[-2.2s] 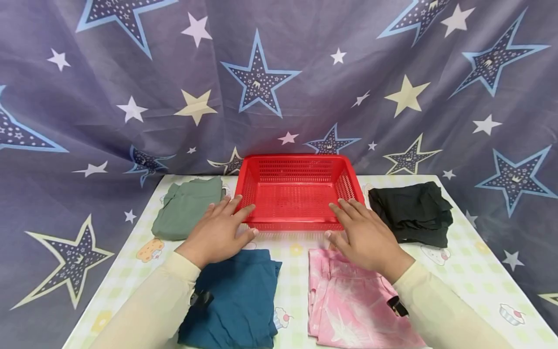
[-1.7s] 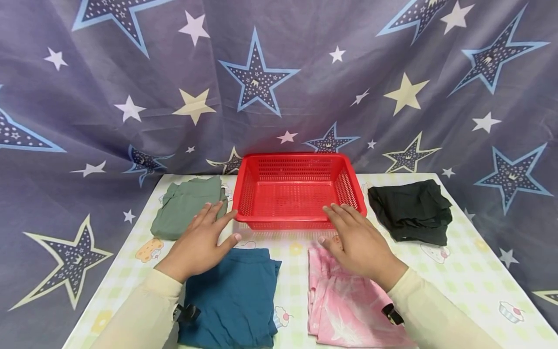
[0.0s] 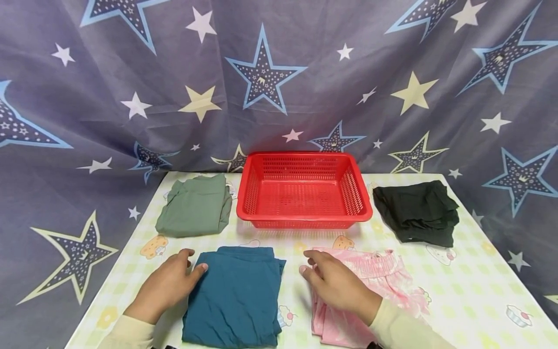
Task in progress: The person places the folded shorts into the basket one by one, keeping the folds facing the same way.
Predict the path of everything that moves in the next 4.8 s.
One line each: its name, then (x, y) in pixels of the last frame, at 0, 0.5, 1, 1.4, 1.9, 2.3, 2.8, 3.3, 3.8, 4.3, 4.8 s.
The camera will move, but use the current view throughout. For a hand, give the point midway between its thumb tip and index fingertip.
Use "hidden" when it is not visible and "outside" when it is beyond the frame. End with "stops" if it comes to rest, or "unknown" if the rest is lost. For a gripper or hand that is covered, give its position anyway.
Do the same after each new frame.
left hand: (194, 257) (192, 268) (194, 276) (194, 278) (201, 277) (203, 273) (205, 275) (209, 274) stops
right hand: (294, 260) (286, 276) (273, 288) (267, 292) (263, 295) (262, 294) (266, 289) (269, 287) stops

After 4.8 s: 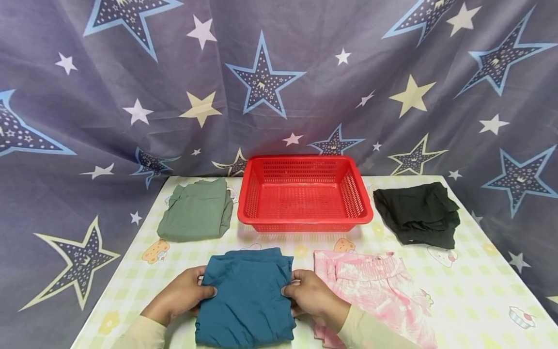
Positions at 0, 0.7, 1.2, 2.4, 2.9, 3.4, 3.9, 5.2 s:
folded teal shorts: (247, 296) (247, 292) (249, 290) (256, 286) (262, 283) (270, 282) (279, 280) (297, 273)
left hand: (213, 280) (214, 273) (214, 271) (220, 264) (225, 264) (231, 261) (239, 259) (256, 252)
right hand: (273, 289) (274, 281) (277, 279) (286, 274) (292, 271) (299, 269) (309, 268) (326, 259)

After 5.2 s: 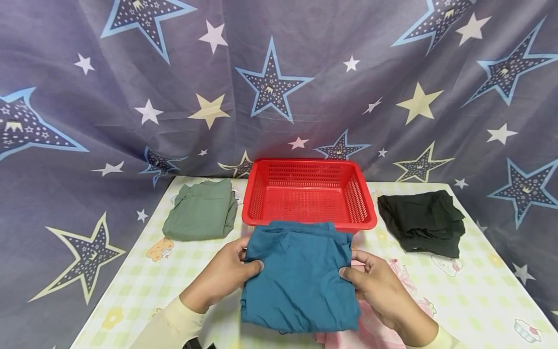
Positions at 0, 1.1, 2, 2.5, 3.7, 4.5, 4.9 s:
folded teal shorts: (300, 275) (298, 260) (299, 250) (299, 244) (301, 234) (301, 228) (301, 226)
left hand: (259, 254) (260, 239) (261, 230) (261, 226) (264, 218) (263, 212) (264, 212)
right hand: (330, 263) (327, 249) (326, 239) (327, 235) (327, 226) (326, 219) (326, 217)

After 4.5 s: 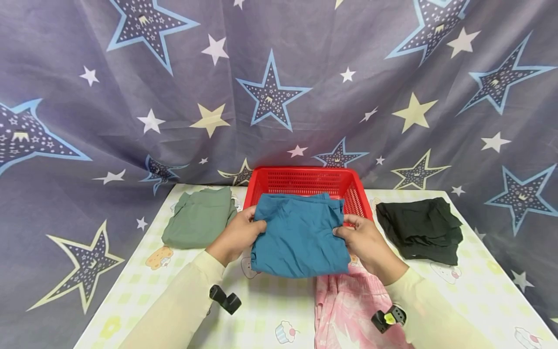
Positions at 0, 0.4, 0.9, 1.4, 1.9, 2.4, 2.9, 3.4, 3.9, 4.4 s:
folded teal shorts: (300, 235) (300, 233) (300, 229) (301, 224) (303, 220) (304, 216) (304, 212) (304, 211) (304, 209) (305, 205)
left hand: (262, 219) (263, 218) (263, 215) (266, 210) (269, 207) (270, 204) (270, 200) (271, 197) (269, 201) (271, 195)
right hand: (324, 225) (325, 223) (324, 221) (325, 218) (326, 213) (325, 209) (325, 205) (326, 206) (329, 207) (327, 199)

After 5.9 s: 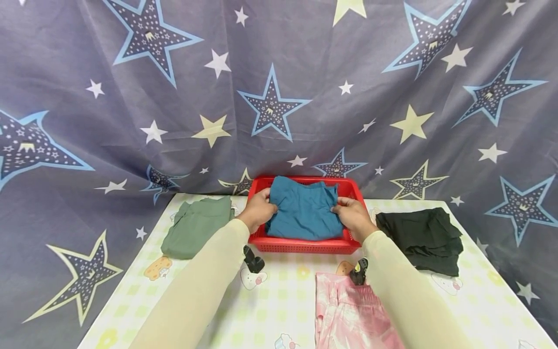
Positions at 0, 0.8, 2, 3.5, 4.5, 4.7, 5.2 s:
folded teal shorts: (303, 209) (304, 212) (304, 217) (301, 220) stops
right hand: (326, 202) (324, 207) (319, 217) (323, 204) (330, 207) (336, 209) (350, 217)

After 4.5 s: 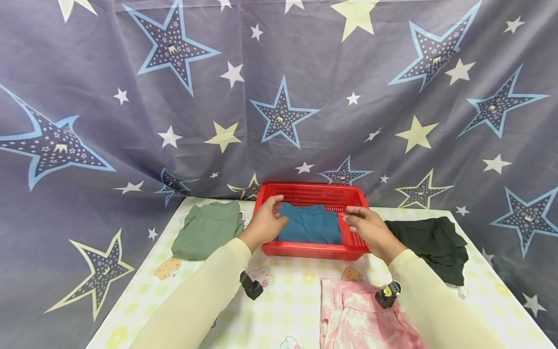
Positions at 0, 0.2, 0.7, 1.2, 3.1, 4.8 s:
left hand: (278, 206) (277, 207) (278, 211) (282, 229) (311, 305) (325, 315)
right hand: (337, 211) (342, 213) (356, 222) (376, 231) (412, 314) unknown

